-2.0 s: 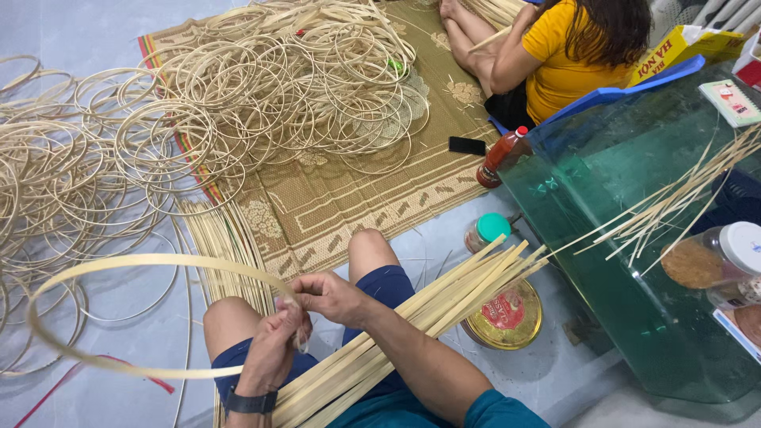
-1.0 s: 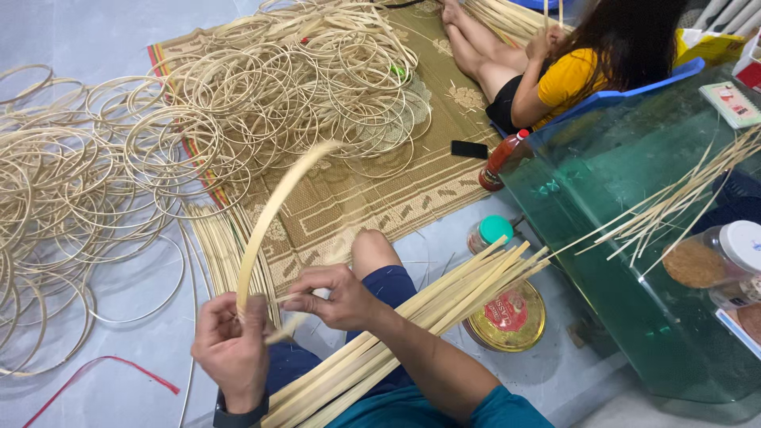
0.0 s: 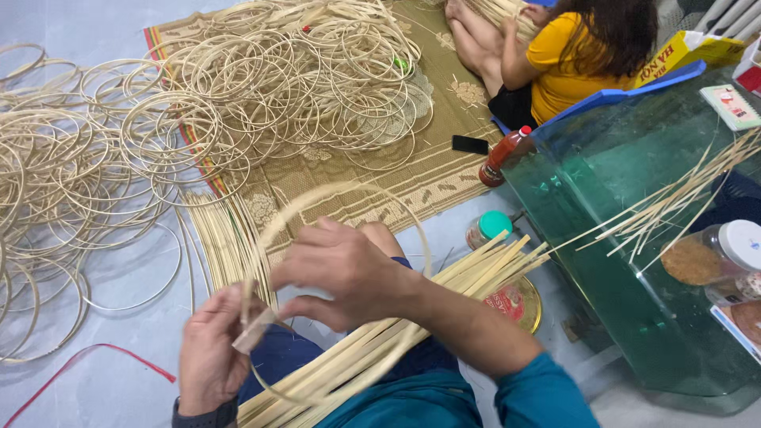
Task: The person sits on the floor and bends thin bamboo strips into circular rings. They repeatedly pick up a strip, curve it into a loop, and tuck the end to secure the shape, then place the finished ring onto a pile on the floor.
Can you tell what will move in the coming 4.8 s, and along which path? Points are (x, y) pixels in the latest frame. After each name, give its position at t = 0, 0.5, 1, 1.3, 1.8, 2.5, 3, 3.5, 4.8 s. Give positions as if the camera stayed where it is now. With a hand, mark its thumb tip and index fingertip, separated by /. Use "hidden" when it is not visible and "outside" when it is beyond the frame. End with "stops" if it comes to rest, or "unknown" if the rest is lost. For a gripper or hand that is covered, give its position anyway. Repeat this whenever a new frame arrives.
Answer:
bamboo ring: (337, 295) (359, 324) (362, 315) (357, 321) (325, 305) (311, 308) hidden hidden hidden
bamboo strip bent into a ring: hidden hidden hidden hidden hidden hidden (333, 360) (324, 339) (457, 257)
left hand: (233, 295)/(251, 292) (238, 273)/(274, 317) (261, 275)/(280, 308) (254, 294)/(270, 317) (210, 322)/(229, 343) (176, 293)/(199, 306) (331, 353)/(329, 348) (318, 351)/(319, 343) (147, 382)/(141, 388)
right hand: (288, 310)/(284, 286) (272, 308)/(290, 283) (281, 305)/(299, 266) (305, 259)/(347, 244) (411, 222)/(393, 244) (409, 222)/(399, 228) (398, 253)/(401, 267) (401, 250)/(401, 264) (647, 171)/(700, 173)

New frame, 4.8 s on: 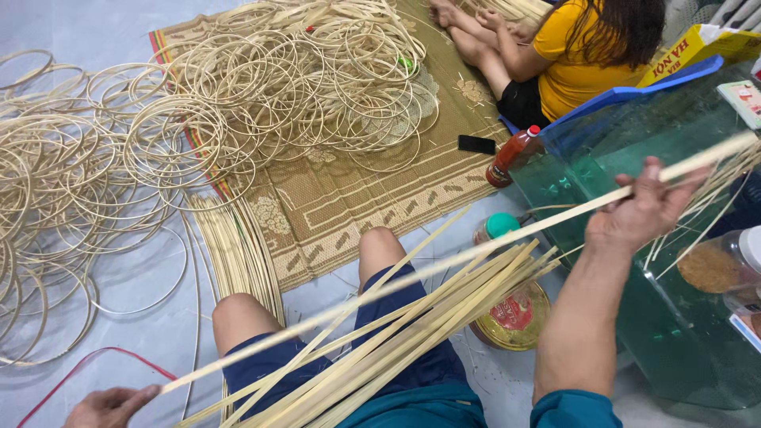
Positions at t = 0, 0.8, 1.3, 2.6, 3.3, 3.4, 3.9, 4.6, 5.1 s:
bamboo strip bent into a ring: (458, 259) (282, 259) (291, 267) (312, 209) (321, 215) (344, 219) (288, 248) (360, 255) (279, 243)
left hand: (151, 386)/(145, 392) (199, 272)/(216, 268) (289, 266)/(286, 280) (270, 257)/(283, 264) (293, 272)/(306, 275) (303, 276)/(315, 277) (303, 274)/(307, 269) (321, 305)/(331, 304) (290, 291)/(295, 279)
right hand: (653, 168)/(709, 169) (347, 243)/(303, 249) (333, 263)/(293, 269) (358, 241)/(358, 242) (317, 257)/(318, 261) (307, 245)/(308, 247) (293, 261)/(295, 252) (280, 247)/(285, 264) (294, 320)/(289, 319)

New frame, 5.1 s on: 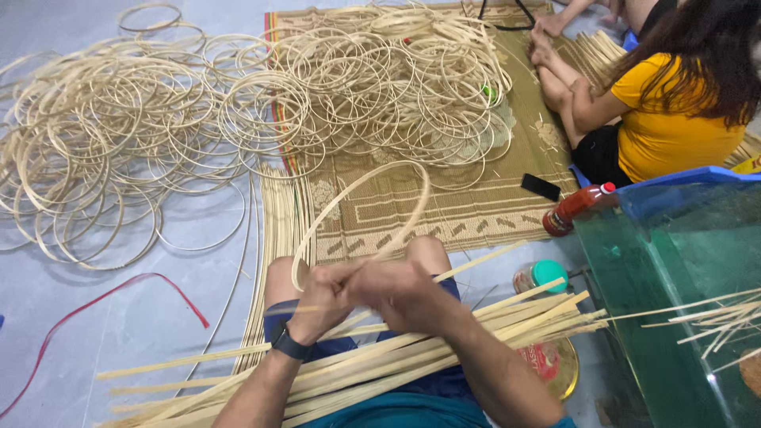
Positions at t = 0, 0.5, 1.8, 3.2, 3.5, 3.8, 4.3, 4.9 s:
bamboo strip bent into a ring: (360, 226) (420, 248) (372, 198) (396, 243) (365, 238) (425, 264) (341, 235) (327, 235)
left hand: (358, 273)/(364, 263) (381, 301)/(388, 302) (293, 245)/(297, 225) (370, 288)/(378, 284) (365, 275)/(369, 264) (385, 310)/(395, 314) (355, 284)/(365, 276) (302, 289)/(294, 270)
right hand: (364, 298)/(361, 296) (364, 263)/(362, 265) (428, 278)/(426, 280) (371, 278)/(370, 278) (366, 309)/(366, 303) (395, 263)/(374, 267) (358, 291)/(358, 275) (287, 275)/(276, 282)

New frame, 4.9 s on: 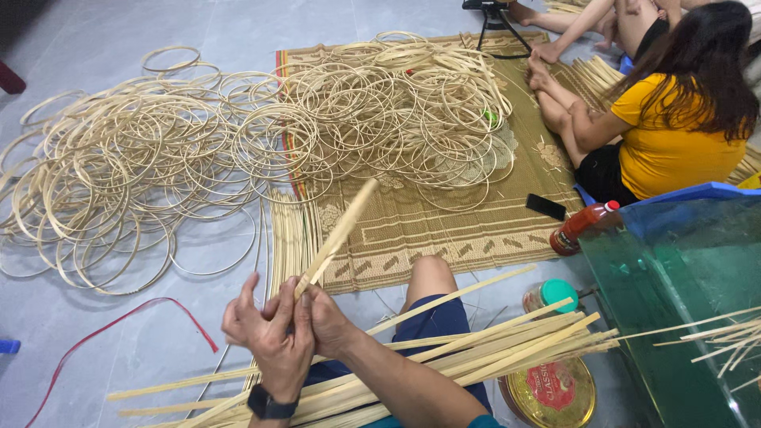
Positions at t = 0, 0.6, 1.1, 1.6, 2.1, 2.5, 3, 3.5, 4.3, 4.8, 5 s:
bamboo strip bent into a ring: (327, 250) (400, 360) (278, 336) (282, 336) (315, 347) (348, 261) (383, 261) (375, 273) (362, 309) (236, 335) (265, 326)
left hand: (303, 303)/(295, 284) (322, 320)/(323, 314) (315, 295)/(321, 300) (330, 301)/(338, 301) (329, 301)/(331, 317) (257, 236)/(252, 238) (335, 234)/(335, 220) (349, 255)/(358, 243) (268, 228)/(272, 227) (346, 259)/(360, 258) (353, 260)/(363, 252)
right hand: (289, 290)/(278, 298) (317, 307)/(322, 294) (341, 293)/(335, 287) (341, 290)/(345, 289) (336, 314)/(342, 313) (468, 247)/(453, 247) (378, 259)/(363, 278) (362, 273)/(376, 294) (472, 242)/(465, 237) (358, 261)/(361, 251) (371, 250)/(367, 246)

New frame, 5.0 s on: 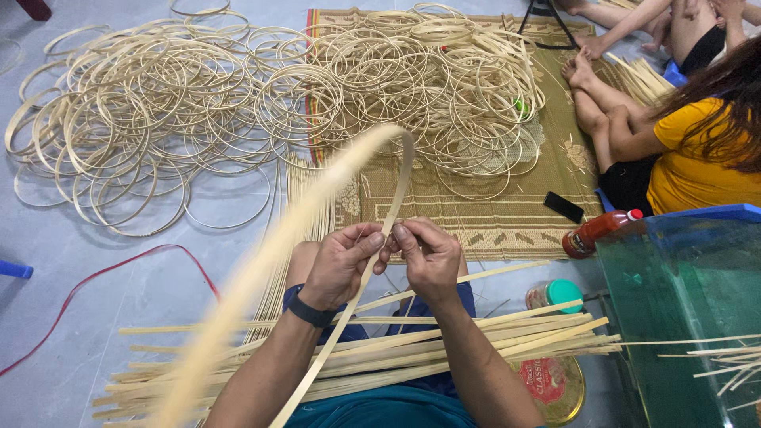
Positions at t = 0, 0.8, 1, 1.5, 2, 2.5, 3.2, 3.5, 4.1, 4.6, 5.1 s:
bamboo strip bent into a ring: (283, 291) (225, 264) (248, 295) (246, 310) (265, 312) (289, 313) (407, 275) (369, 213) (387, 255) (389, 254) (393, 245)
left hand: (375, 238)/(387, 231) (381, 241)/(391, 237) (385, 243)/(394, 237) (376, 221)/(386, 238) (382, 220)/(390, 232) (388, 219)/(393, 239) (348, 187)/(340, 187) (335, 195)/(340, 187) (384, 236)/(391, 228) stops
right hand: (397, 230)/(392, 225) (386, 244)/(387, 236) (392, 240)/(398, 239) (390, 239)/(396, 241) (396, 243)/(401, 245) (397, 247)/(402, 251) (468, 220)/(463, 224) (498, 236)/(477, 239) (398, 233)/(392, 249) (395, 243)/(402, 260) (395, 233)/(388, 247)

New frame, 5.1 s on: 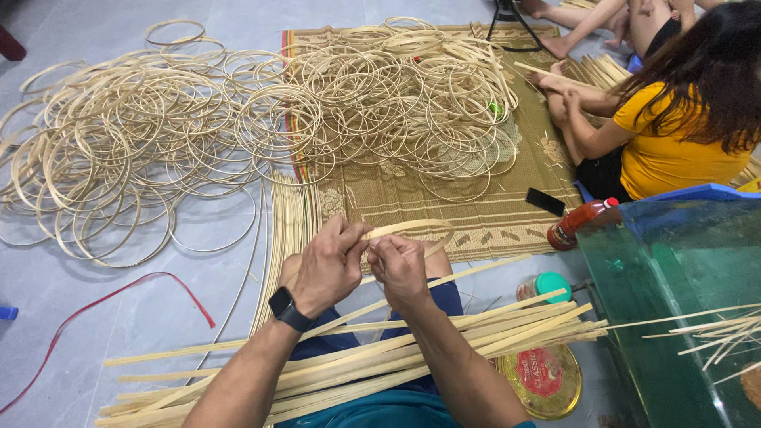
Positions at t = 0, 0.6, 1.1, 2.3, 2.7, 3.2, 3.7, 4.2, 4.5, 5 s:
bamboo strip bent into a ring: (375, 252) (376, 252) (377, 237) (421, 315) (399, 277) (418, 286) (375, 203) (370, 233) (343, 223) hidden
flat bamboo strip: (354, 314) (354, 314) (354, 314) (354, 314) (354, 314) (354, 314) (354, 314) (354, 314) (354, 314) (371, 305)
left hand: (364, 243)/(371, 230) (364, 245)/(373, 231) (363, 230)/(361, 222) (320, 199)/(345, 258) (342, 221)/(366, 250) (348, 227)/(359, 259) (254, 205)/(273, 219) (266, 198)/(274, 215) (244, 192)/(254, 199) (359, 316)/(355, 311)
right hand: (376, 240)/(370, 254) (376, 244)/(371, 261) (370, 229)/(370, 235) (349, 250)/(377, 238) (379, 224)/(404, 199) (404, 201)/(433, 205) (494, 179)/(465, 178) (476, 190)/(455, 194) (466, 223)/(453, 224) (435, 283)/(441, 287)

